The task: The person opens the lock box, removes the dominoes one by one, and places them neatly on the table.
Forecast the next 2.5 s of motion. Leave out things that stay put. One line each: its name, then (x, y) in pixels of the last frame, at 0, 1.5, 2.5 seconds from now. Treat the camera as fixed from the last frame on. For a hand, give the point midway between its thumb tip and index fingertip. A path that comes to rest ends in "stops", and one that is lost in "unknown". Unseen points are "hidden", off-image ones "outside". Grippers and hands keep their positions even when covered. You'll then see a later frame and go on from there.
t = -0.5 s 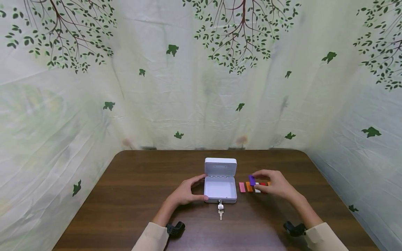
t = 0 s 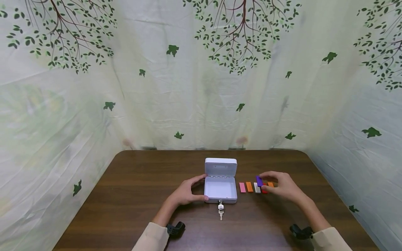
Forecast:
purple domino: (259, 181) (278, 187) (278, 188)
right hand: (254, 182) (272, 187) (272, 189)

